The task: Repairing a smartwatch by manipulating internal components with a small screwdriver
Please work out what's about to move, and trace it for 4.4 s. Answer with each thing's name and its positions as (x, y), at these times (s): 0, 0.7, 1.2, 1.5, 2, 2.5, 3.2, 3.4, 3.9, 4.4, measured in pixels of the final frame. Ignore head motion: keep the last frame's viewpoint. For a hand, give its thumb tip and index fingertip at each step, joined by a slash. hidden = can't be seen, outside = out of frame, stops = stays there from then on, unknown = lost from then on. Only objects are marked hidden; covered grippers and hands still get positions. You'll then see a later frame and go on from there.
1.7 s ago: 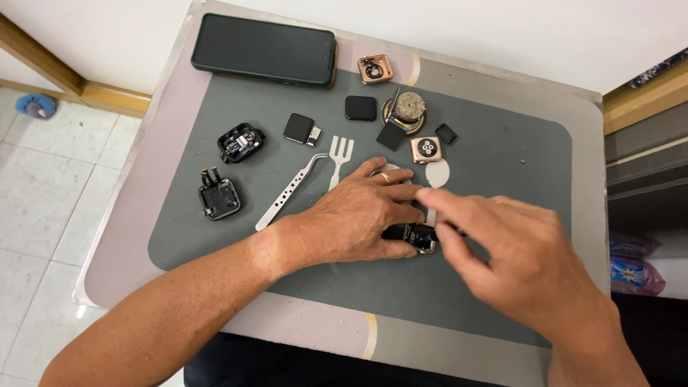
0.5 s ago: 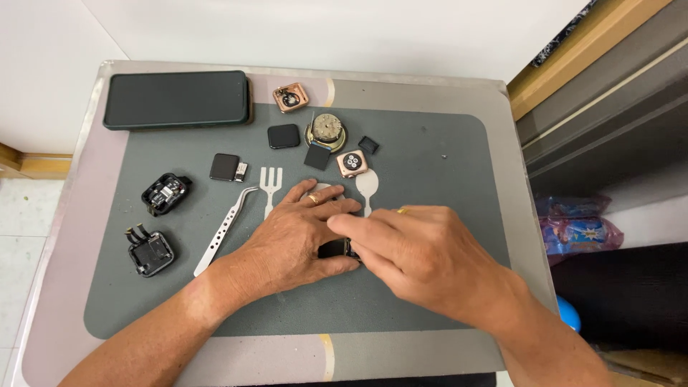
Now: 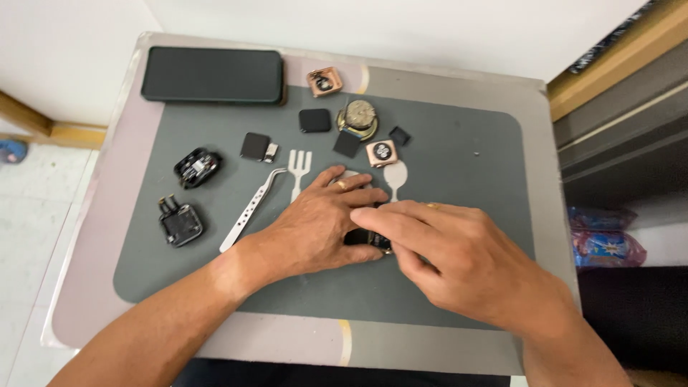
small black precision screwdriver: (421, 258) (419, 255) (405, 228) (397, 224) (382, 216) (404, 217) (396, 223) (397, 224) (388, 228) (386, 231)
opened smartwatch with black internals: (380, 242) (380, 242) (375, 238) (366, 230) (365, 225) (370, 229) stops
left hand: (377, 253)/(383, 218) (380, 252)/(386, 218) (375, 247)/(377, 223) (369, 242)/(380, 214) (366, 239)/(374, 214) (369, 245)/(369, 218) (369, 243)/(364, 221) (370, 243)/(365, 220) (370, 244)/(365, 219) (371, 244)/(370, 218)
right hand: (396, 230)/(362, 217) (391, 233)/(363, 215) (391, 232)/(378, 210) (373, 221)/(379, 224) (378, 212)/(343, 182) (388, 205)/(376, 187) (393, 215)/(367, 198) (389, 216)/(373, 205) (387, 226)/(365, 204) (390, 236)/(361, 203)

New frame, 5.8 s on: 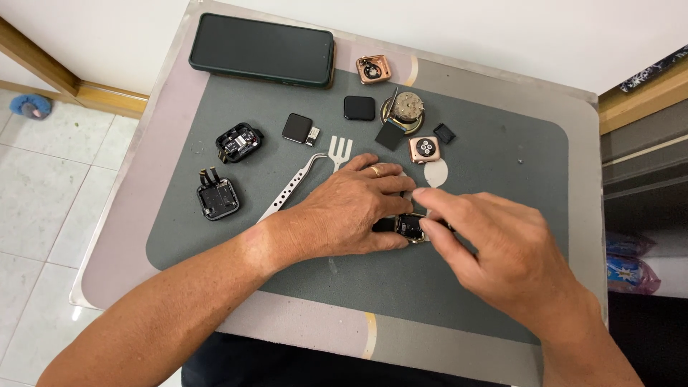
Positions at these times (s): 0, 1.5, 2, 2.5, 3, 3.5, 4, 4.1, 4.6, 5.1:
small black precision screwdriver: (445, 225) hidden hidden (455, 238) (451, 231) (447, 224) stops

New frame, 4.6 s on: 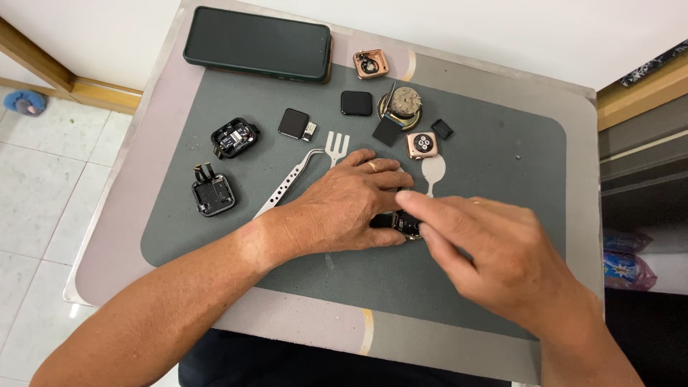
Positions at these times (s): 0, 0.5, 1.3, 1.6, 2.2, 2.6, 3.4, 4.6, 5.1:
right hand: (428, 223)/(410, 197) (431, 212)/(420, 193) (432, 218)/(412, 195) (433, 219)/(409, 196) (432, 211)/(413, 189) (439, 209)/(409, 198) (441, 206)/(421, 193) (431, 204)/(424, 183) (445, 214)/(425, 185)

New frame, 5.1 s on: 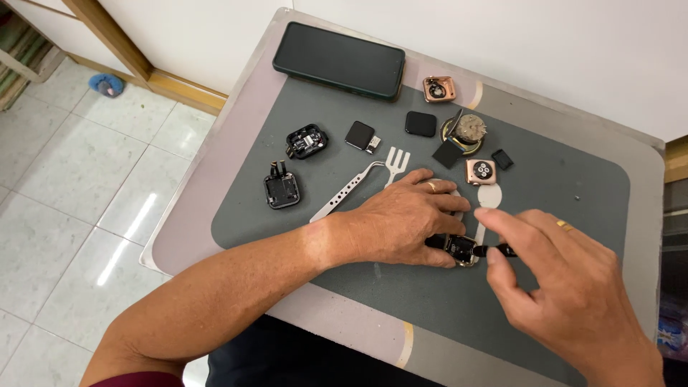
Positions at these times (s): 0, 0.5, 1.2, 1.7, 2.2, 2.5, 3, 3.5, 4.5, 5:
small black precision screwdriver: (499, 250) (502, 247) (496, 251) (496, 250) (496, 251) (496, 250) (523, 244) (584, 136) (536, 138) (529, 134)
right hand: (499, 245)/(485, 213) (493, 240)/(484, 210) (494, 240)/(481, 217) (490, 241)/(484, 213) (487, 238)/(484, 217) (484, 238)/(484, 217) (501, 233)/(515, 202) (608, 126)/(631, 115) (554, 124)/(584, 103) (539, 121)/(578, 96)

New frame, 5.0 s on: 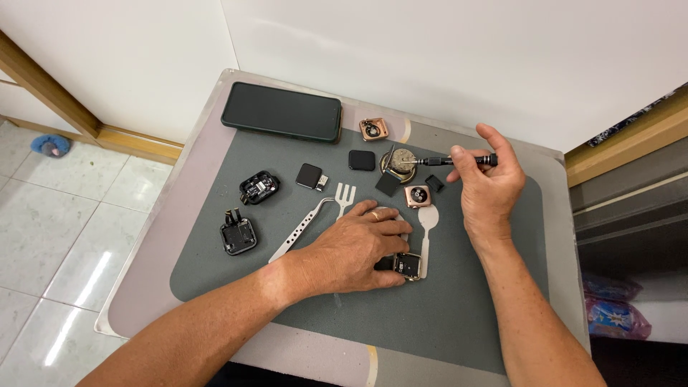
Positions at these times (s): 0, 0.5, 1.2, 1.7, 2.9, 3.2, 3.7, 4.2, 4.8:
small black precision screwdriver: (451, 161) (461, 163) (453, 210) (459, 208) (459, 216) (457, 219) (466, 217) (455, 249) (450, 246)
left hand: (404, 284)/(405, 252) (409, 272)/(408, 240) (392, 230)/(397, 215) (394, 215)/(395, 219) (388, 199)/(379, 234) (387, 200)/(377, 232) (385, 194)/(386, 230) (401, 291)/(406, 246) (402, 282)/(404, 255)
right hand: (457, 150)/(482, 128) (472, 153)/(495, 133) (456, 195)/(479, 164) (467, 193)/(493, 166) (473, 204)/(506, 176) (467, 209)/(502, 182) (471, 204)/(503, 181) (440, 236)/(439, 217) (434, 233)/(433, 215)

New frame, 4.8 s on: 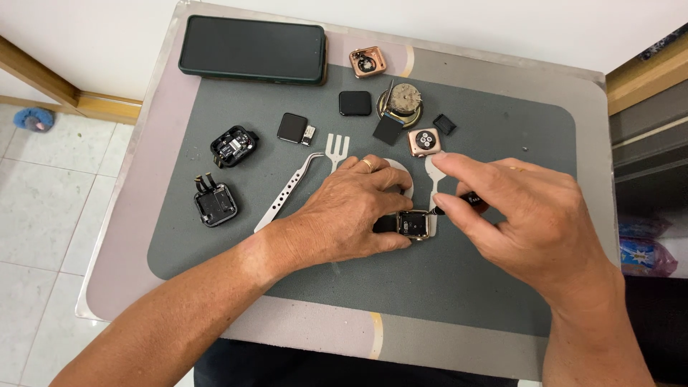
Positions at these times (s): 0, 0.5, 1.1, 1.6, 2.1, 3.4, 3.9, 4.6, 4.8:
small black precision screwdriver: (462, 202) (459, 202) (438, 197) (443, 201) (442, 204) (447, 207) (446, 206) hidden hidden
right hand: (443, 187)/(441, 165) (438, 189)/(431, 168) (428, 196)/(408, 157) (453, 194)/(418, 164) (444, 188)/(423, 176) (447, 194)/(422, 173) (441, 193)/(424, 180) (441, 195)/(422, 181) (443, 197)/(418, 178)

